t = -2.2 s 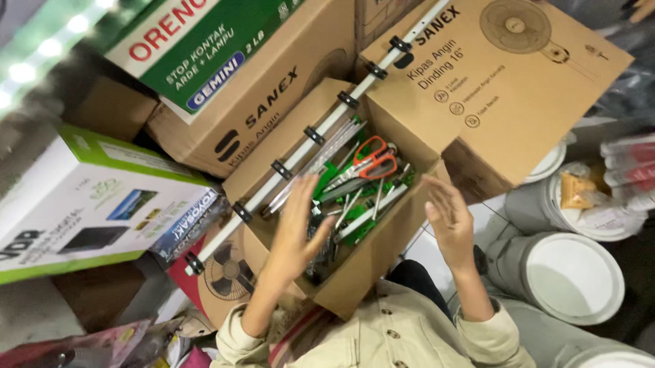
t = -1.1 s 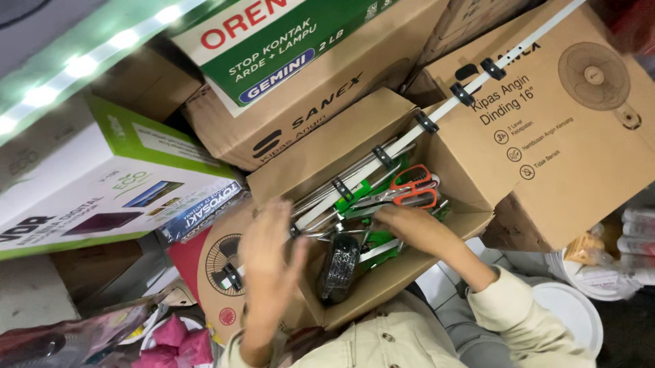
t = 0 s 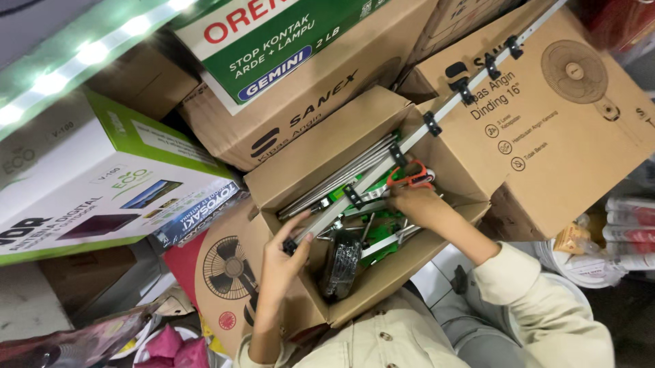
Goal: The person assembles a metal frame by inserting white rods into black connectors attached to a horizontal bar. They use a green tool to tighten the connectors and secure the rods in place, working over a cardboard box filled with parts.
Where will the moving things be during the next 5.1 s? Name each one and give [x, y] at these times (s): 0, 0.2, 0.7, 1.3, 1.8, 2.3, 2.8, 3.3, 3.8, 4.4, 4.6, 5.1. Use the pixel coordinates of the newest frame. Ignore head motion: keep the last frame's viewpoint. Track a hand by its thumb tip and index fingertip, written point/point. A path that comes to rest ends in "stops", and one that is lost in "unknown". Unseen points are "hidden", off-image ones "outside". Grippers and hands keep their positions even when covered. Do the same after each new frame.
long metal bar with black connectors: [448, 107] [457, 94] [458, 84] [458, 93] [460, 94] [465, 96] [467, 96] [467, 92] [466, 90] [467, 95] [467, 92] [463, 92]
short silver-white rod: [409, 204] [414, 210] [426, 233] [359, 244] [372, 244] [366, 246] stops
left hand: [312, 236]/[308, 212] [329, 228]/[328, 200] [361, 230]/[359, 201] [376, 257]/[373, 226] [378, 257]/[375, 231] [377, 252]/[372, 225] [374, 248]/[373, 225] [375, 256]/[368, 213] [371, 248]/[369, 217] [362, 225]/[373, 226] [355, 228]/[374, 232] [353, 222]/[376, 211]
right hand: [403, 208]/[394, 208] [410, 216]/[406, 212] [431, 216]/[425, 207] [361, 232]/[352, 228] [362, 231]/[364, 228] [355, 235]/[348, 217] [347, 233]/[346, 219] [364, 245]/[361, 216] [378, 265]/[371, 218] [378, 269]/[363, 235] [382, 262]/[392, 224] [378, 261]/[376, 201]

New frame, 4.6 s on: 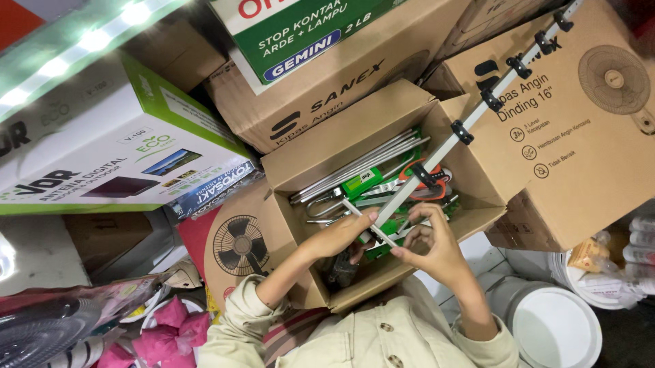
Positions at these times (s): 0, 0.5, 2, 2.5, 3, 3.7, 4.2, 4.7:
long metal bar with black connectors: [505, 83] [500, 83] [513, 89] [514, 90] [519, 91] [525, 95] stops
short silver-white rod: [379, 232] [381, 235] [381, 240] [389, 239] [402, 253] [413, 267] stops
left hand: [371, 214]/[389, 222] [370, 208]/[393, 200] [380, 224]/[386, 206] [371, 221]/[393, 219] [380, 242]/[399, 238] [392, 247]/[414, 236] [392, 243]/[412, 235] [387, 245]/[411, 236]
right hand: [395, 252]/[409, 214] [392, 250]/[394, 190] [387, 255]/[393, 196] [405, 254]/[401, 201] [418, 268]/[414, 211] [425, 282]/[420, 213] [424, 277]/[423, 211] [415, 276]/[421, 213]

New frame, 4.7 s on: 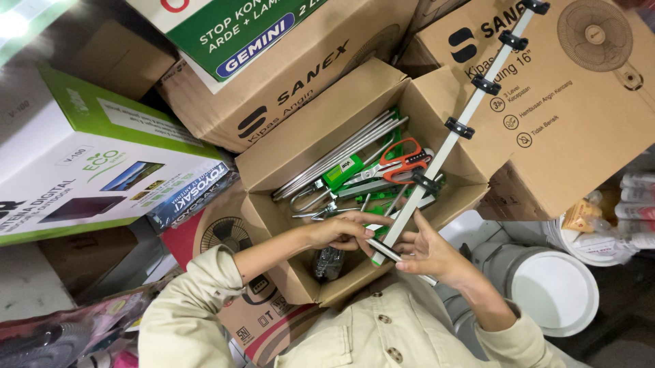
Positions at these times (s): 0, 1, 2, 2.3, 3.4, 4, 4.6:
long metal bar with black connectors: [499, 63] [495, 68] [513, 78] [511, 77] [494, 76] [512, 75] [510, 80]
short silver-white rod: [395, 258] [398, 262] [389, 266] [388, 266] [405, 267] stops
left hand: [368, 236]/[393, 224] [370, 240]/[394, 228] [367, 243]/[391, 232] [366, 245]/[390, 231] [381, 252]/[371, 262] [381, 256]/[377, 268] [382, 246]/[369, 252]
right hand: [399, 266]/[403, 200] [404, 272]/[399, 275] [395, 276]/[389, 275] [395, 276]/[389, 275] [408, 273]/[400, 221] [405, 284]/[396, 233] [396, 270]/[389, 229]

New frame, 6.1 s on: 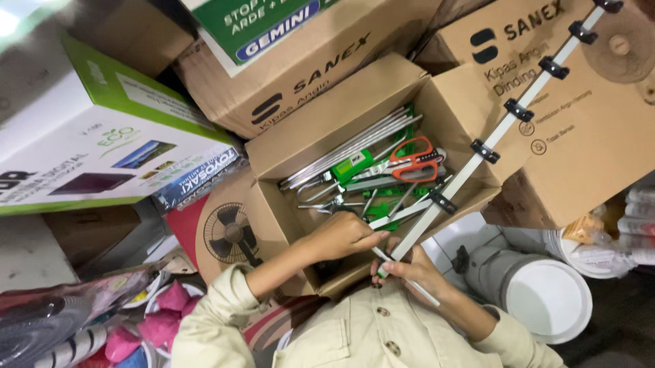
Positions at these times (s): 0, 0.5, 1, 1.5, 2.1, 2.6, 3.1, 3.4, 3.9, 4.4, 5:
long metal bar with black connectors: [536, 89] [511, 85] [511, 82] [518, 93] [476, 84] [513, 88] [512, 74] [506, 67] [531, 79] [527, 81] [505, 166]
short silver-white rod: [401, 273] [397, 262] [380, 264] [337, 268] [325, 261] [368, 251] [370, 238] [366, 239] [331, 257] [278, 287] [278, 248]
left hand: [381, 237]/[366, 245] [373, 225]/[348, 235] [362, 234]/[338, 233] [366, 237]/[342, 235] [372, 220]/[361, 218] [404, 219]/[411, 210] [405, 197]/[413, 201] [400, 195]/[412, 200] [381, 216]/[390, 220] [330, 245]/[338, 247] [296, 202]/[325, 193]
right hand: [385, 265]/[382, 255] [432, 262]/[426, 221] [434, 186]/[427, 176] [399, 206]/[397, 188] [396, 256]/[396, 247] [389, 282]/[394, 272] [393, 262]/[396, 272] [393, 256]/[397, 277] [492, 200]/[463, 201] [460, 148]/[450, 137] [462, 180]/[464, 175]

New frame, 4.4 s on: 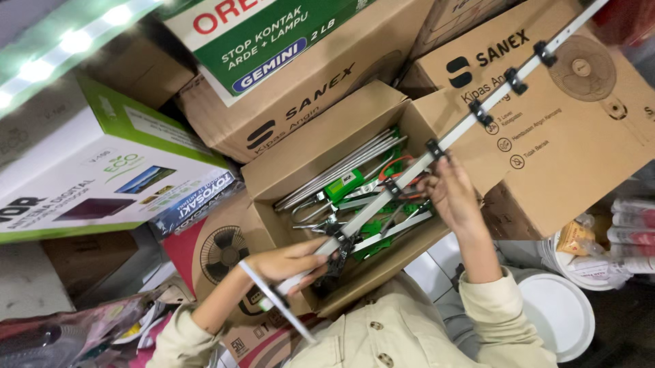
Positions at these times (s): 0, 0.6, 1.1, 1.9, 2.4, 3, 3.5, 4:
long metal bar with black connectors: [497, 97] [488, 175] [491, 158] [478, 112] [476, 120] [443, 93] [467, 123] [473, 112]
short silver-white rod: [277, 302] [277, 264] [295, 277] [285, 272] [283, 271] [299, 278] [324, 281] [342, 281]
long silver-white rod: hidden hidden hidden hidden [327, 167] [431, 216] [433, 199] [377, 195]
left hand: [326, 258]/[334, 259] [292, 217]/[320, 208] [366, 239]/[362, 205] [349, 231]/[351, 219] [348, 233]/[350, 219] [355, 218]/[343, 233] [378, 227]/[371, 233] [390, 229]/[390, 225]
right hand: [444, 160]/[435, 151] [450, 190]/[451, 186] [454, 179]/[460, 169] [402, 228]/[385, 224] [405, 164]/[392, 142] [501, 216]/[495, 197] [498, 254]/[494, 239] [436, 247]/[433, 239]

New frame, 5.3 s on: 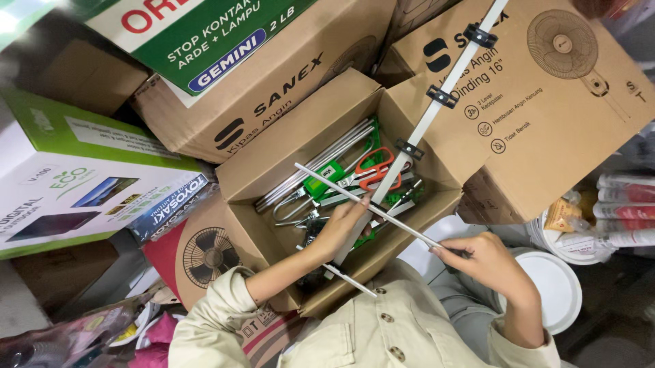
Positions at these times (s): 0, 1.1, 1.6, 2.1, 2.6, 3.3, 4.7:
long metal bar with black connectors: [462, 64] [479, 73] [484, 75] [498, 77] [503, 87] [498, 88] [496, 88]
long silver-white rod: [372, 208] [389, 220] [387, 220] [385, 217] [387, 219] [390, 224] [389, 224]
left hand: [364, 200]/[379, 203] [375, 211]/[384, 197] [374, 209]/[384, 192] [373, 207]/[384, 192] [360, 192]/[371, 180] [366, 194]/[384, 188] [375, 227]/[370, 215]
right hand: [439, 253]/[436, 247] [398, 226]/[387, 202] [389, 221]/[378, 202] [388, 221]/[380, 203] [392, 225]/[386, 206] [392, 227]/[386, 212] [393, 231]/[385, 211]

